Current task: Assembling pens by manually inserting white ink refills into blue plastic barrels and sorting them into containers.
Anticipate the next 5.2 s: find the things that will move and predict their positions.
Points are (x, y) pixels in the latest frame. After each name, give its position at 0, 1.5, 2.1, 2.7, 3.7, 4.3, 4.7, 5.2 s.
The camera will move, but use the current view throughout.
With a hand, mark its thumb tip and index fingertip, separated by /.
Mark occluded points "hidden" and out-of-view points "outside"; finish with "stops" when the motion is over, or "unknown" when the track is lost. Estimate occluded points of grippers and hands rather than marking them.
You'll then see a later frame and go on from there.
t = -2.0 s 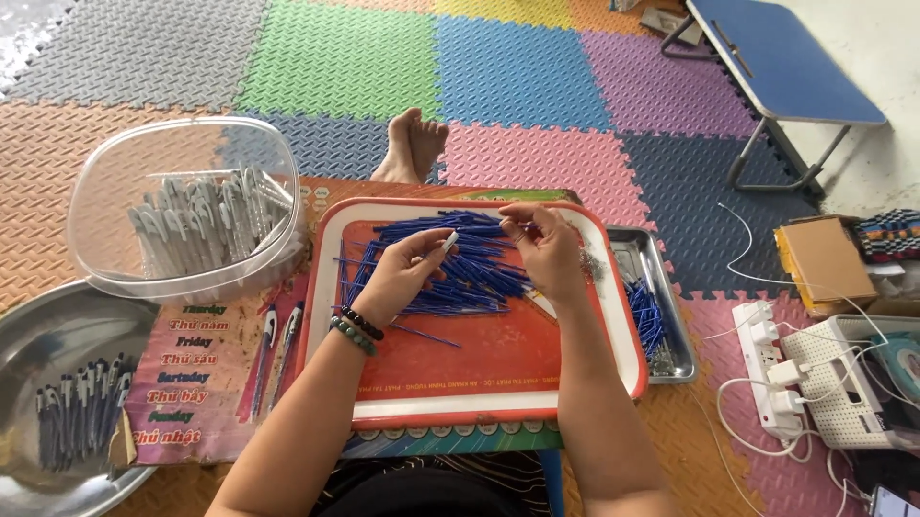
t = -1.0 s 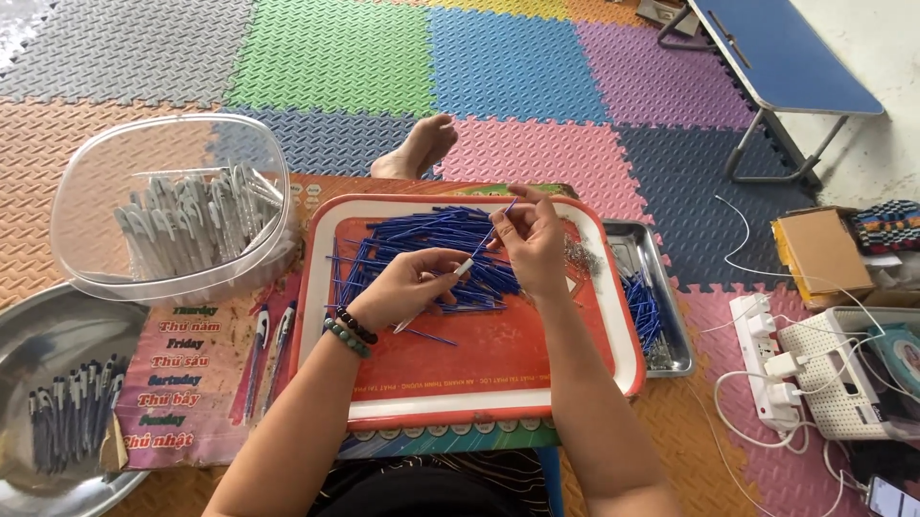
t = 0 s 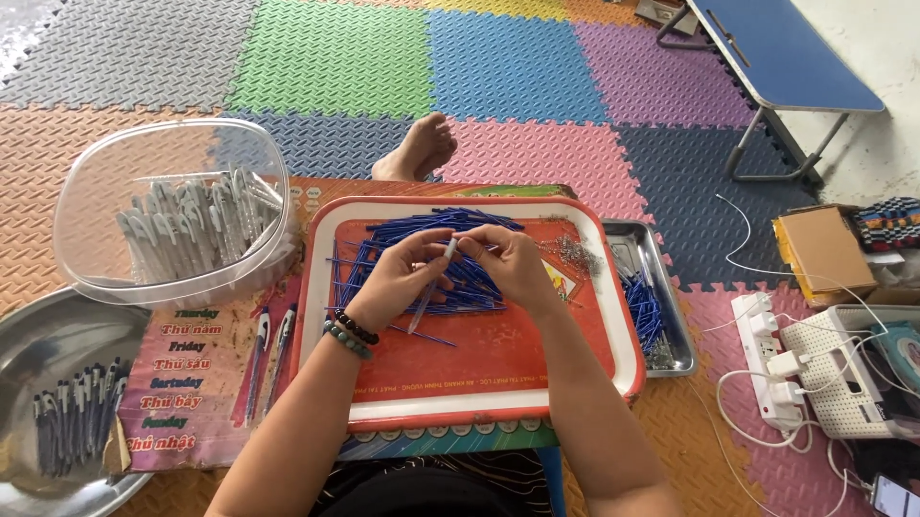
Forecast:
clear pen barrel with white clip: (433, 283) (427, 288) (441, 298) (441, 296) (436, 298) stops
blue pen click plunger: hidden (505, 277) (484, 228) (478, 237) (473, 249) stops
left hand: (444, 260)/(450, 230) (437, 255)/(439, 227) (454, 275)/(464, 249) (453, 273)/(462, 254) (452, 272)/(462, 260) stops
right hand: (458, 243)/(455, 242) (514, 283)/(511, 273) (483, 226)/(496, 206) (484, 225)/(489, 218) (475, 241)/(484, 241) (471, 240)/(473, 246) (470, 241)/(478, 253) (467, 242)/(479, 256)

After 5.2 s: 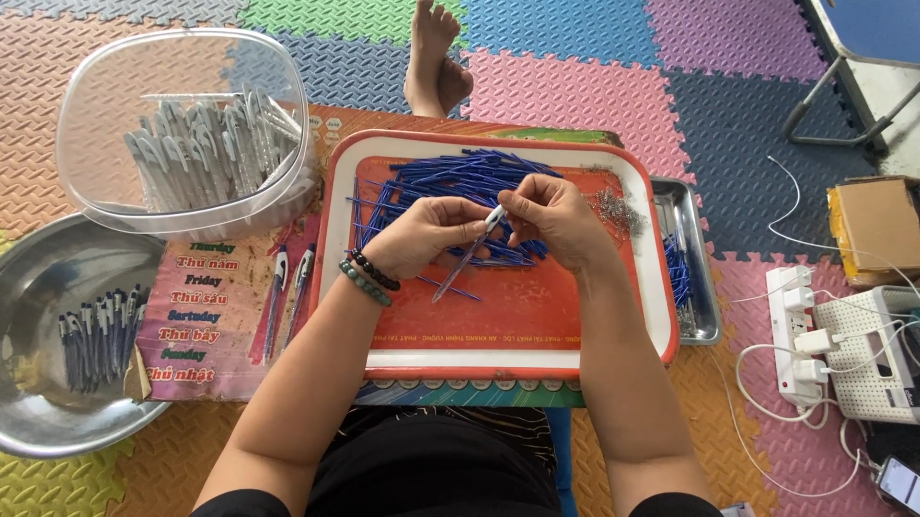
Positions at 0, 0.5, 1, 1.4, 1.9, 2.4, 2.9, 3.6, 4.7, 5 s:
clear pen barrel with white clip: (469, 254) (470, 257) (471, 257) (444, 227) (273, 290) (268, 299) stops
clear pen barrel with white clip: hidden hidden hidden hidden hidden hidden hidden (288, 11) (481, 218) (479, 222)
left hand: (480, 227)/(490, 215) (481, 230)/(490, 223) (482, 230)/(491, 223) (454, 204)/(458, 184) (283, 269)/(278, 248) (272, 251)/(263, 242) (238, 130)/(234, 133) (293, 59)/(294, 5) (492, 213)/(480, 186) (491, 218)/(480, 189)
right hand: (503, 192)/(515, 209) (511, 196)/(518, 206) (507, 196)/(518, 207) (592, 156)/(599, 160) (579, 205)/(580, 201) (572, 191)/(575, 187) (587, 177)/(586, 176) (568, 182)/(574, 183) (520, 192)/(516, 189) (499, 202)/(503, 196)

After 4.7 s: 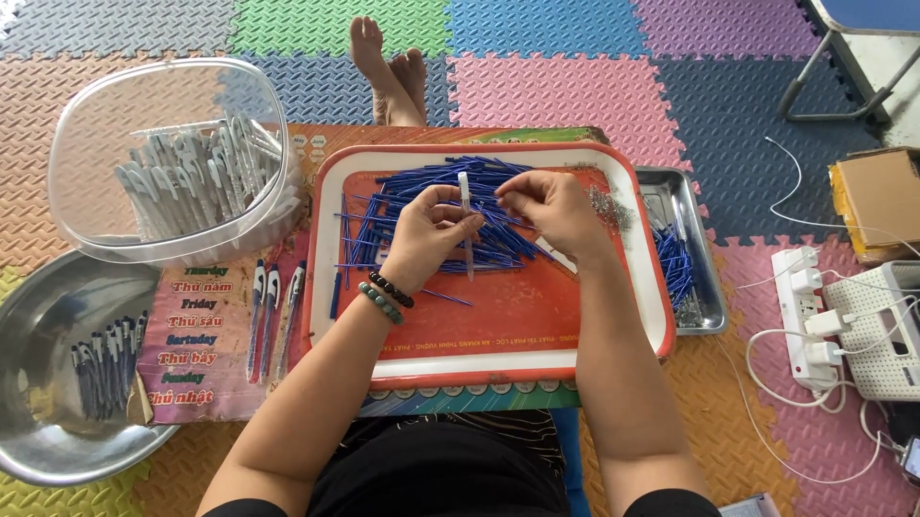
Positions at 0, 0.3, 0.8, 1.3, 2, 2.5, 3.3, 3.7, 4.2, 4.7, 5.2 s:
clear pen barrel with white clip: (467, 225) (466, 229) (470, 242) (470, 244) (460, 231) (444, 219) (462, 246) (464, 245) (455, 224) (459, 237) (464, 242)
left hand: (477, 220)/(464, 193) (477, 225)/(465, 196) (477, 234)/(477, 201) (474, 239)/(480, 205) (463, 222)/(469, 192) (446, 203)/(447, 174) (467, 233)/(477, 209) (468, 235)/(480, 209) (456, 211)/(463, 184) (461, 225)/(471, 200) (465, 230)/(476, 206)
right hand: (503, 196)/(500, 193) (483, 208)/(487, 202) (507, 168)/(519, 166) (490, 182)/(502, 179) (497, 200)/(497, 200) (493, 217)/(493, 212) (541, 145)/(558, 120) (528, 154)/(542, 132) (521, 232)/(518, 224) (514, 192)/(510, 173) (518, 163)/(525, 147)

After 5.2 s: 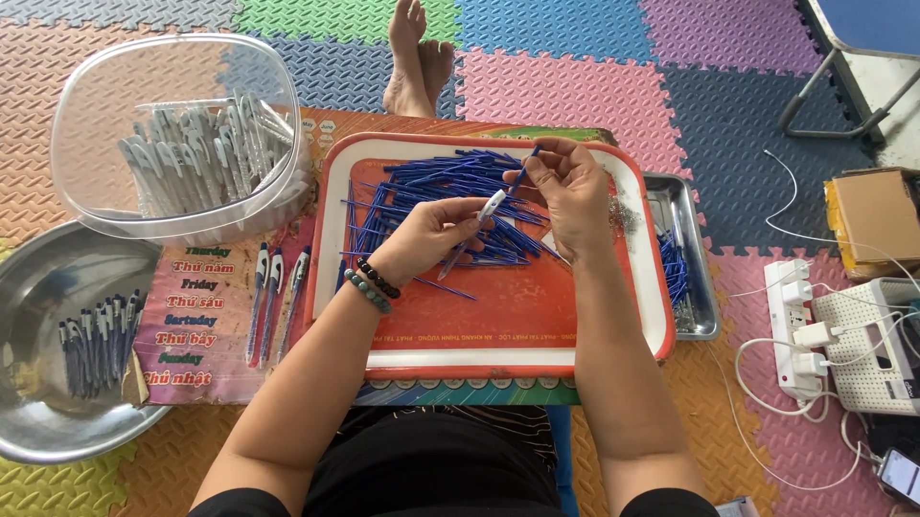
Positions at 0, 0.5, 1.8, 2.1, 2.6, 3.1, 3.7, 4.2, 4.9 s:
blue pen click plunger: (523, 169) (517, 177) (511, 188) (510, 188) (511, 185) (508, 180) (506, 189) hidden hidden
right hand: (532, 158)/(540, 143) (516, 163)/(528, 154) (518, 170)/(528, 170) (520, 168)/(525, 164) (519, 171)/(520, 161) (517, 170)/(520, 161) (506, 176)/(511, 184) (503, 177)/(512, 194) (500, 185)/(510, 197)

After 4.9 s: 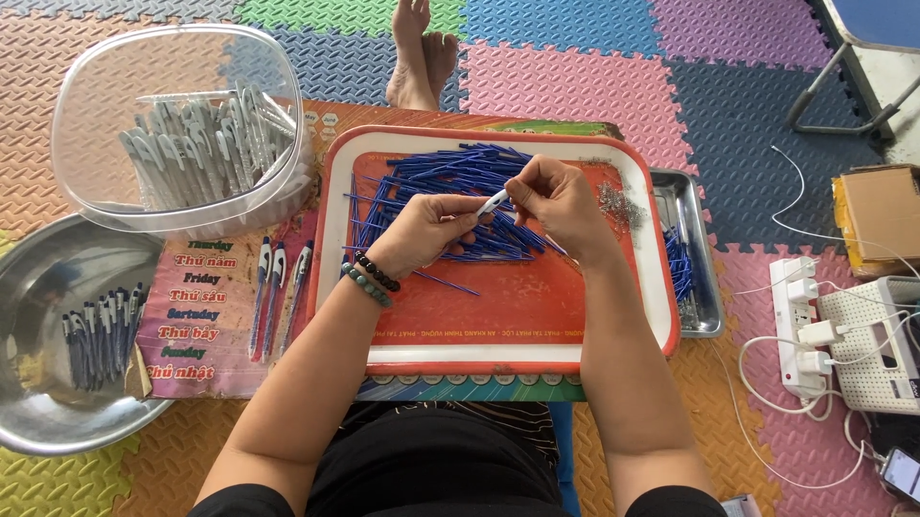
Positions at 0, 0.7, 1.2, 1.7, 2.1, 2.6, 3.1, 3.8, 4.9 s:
clear pen barrel with white clip: (469, 224) (471, 229) (401, 196) (281, 293) (293, 295) stops
clear pen barrel with white clip: hidden hidden hidden hidden hidden hidden hidden (481, 199) (424, 169)
left hand: (473, 220)/(487, 198) (477, 221)/(489, 199) (408, 205)/(411, 159) (290, 285)/(278, 259) (207, 135)/(214, 127) (275, 154)/(259, 144) (273, 145)/(264, 127) (481, 207)/(484, 192) (425, 172)/(426, 155)
right hand: (505, 181)/(515, 193) (509, 175)/(520, 196) (578, 196)/(580, 201) (571, 200)/(574, 199) (573, 190)/(575, 184) (574, 179)/(568, 170) (563, 178)/(563, 168) (549, 151)/(557, 147) (448, 286)/(455, 279)

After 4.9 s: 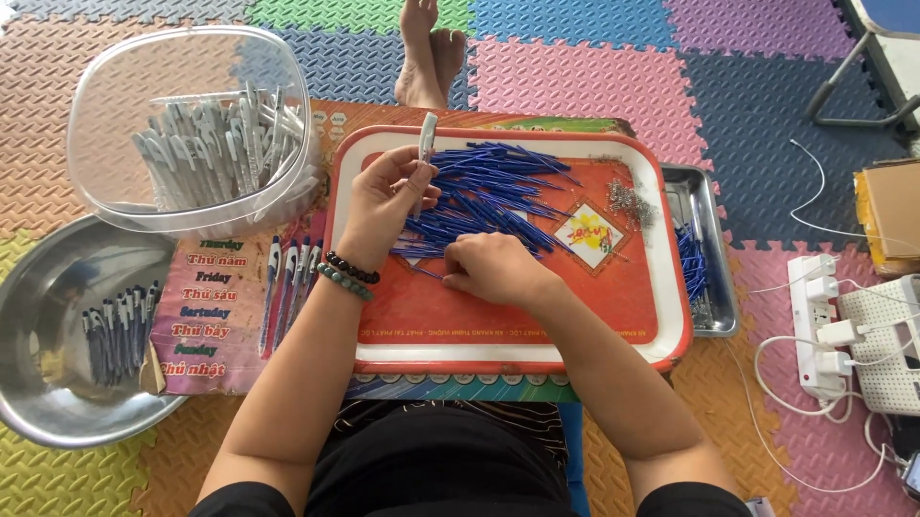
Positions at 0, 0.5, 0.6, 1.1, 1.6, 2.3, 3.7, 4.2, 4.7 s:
clear pen barrel with white clip: (423, 165) (435, 179) (437, 181) (455, 202) (461, 204) (459, 207) (480, 224) stops
thin blue ink refill: (443, 279) (515, 148) (518, 148) (529, 159) (508, 172) hidden hidden hidden hidden
left hand: (424, 168)/(426, 151) (442, 183)/(440, 166) (443, 185)/(444, 168) (454, 206)/(459, 193) (457, 213)/(463, 195) (460, 214)/(466, 178) (471, 237)/(490, 201) (467, 234)/(484, 202) (467, 239)/(484, 209)
right hand: (449, 283)/(457, 276) (530, 157)/(523, 150) (529, 153)/(522, 147) (533, 158)/(522, 162) (505, 171)/(491, 148) (526, 195)/(523, 181) (521, 164)/(523, 159) (514, 173)/(517, 177) (514, 174)/(523, 186)

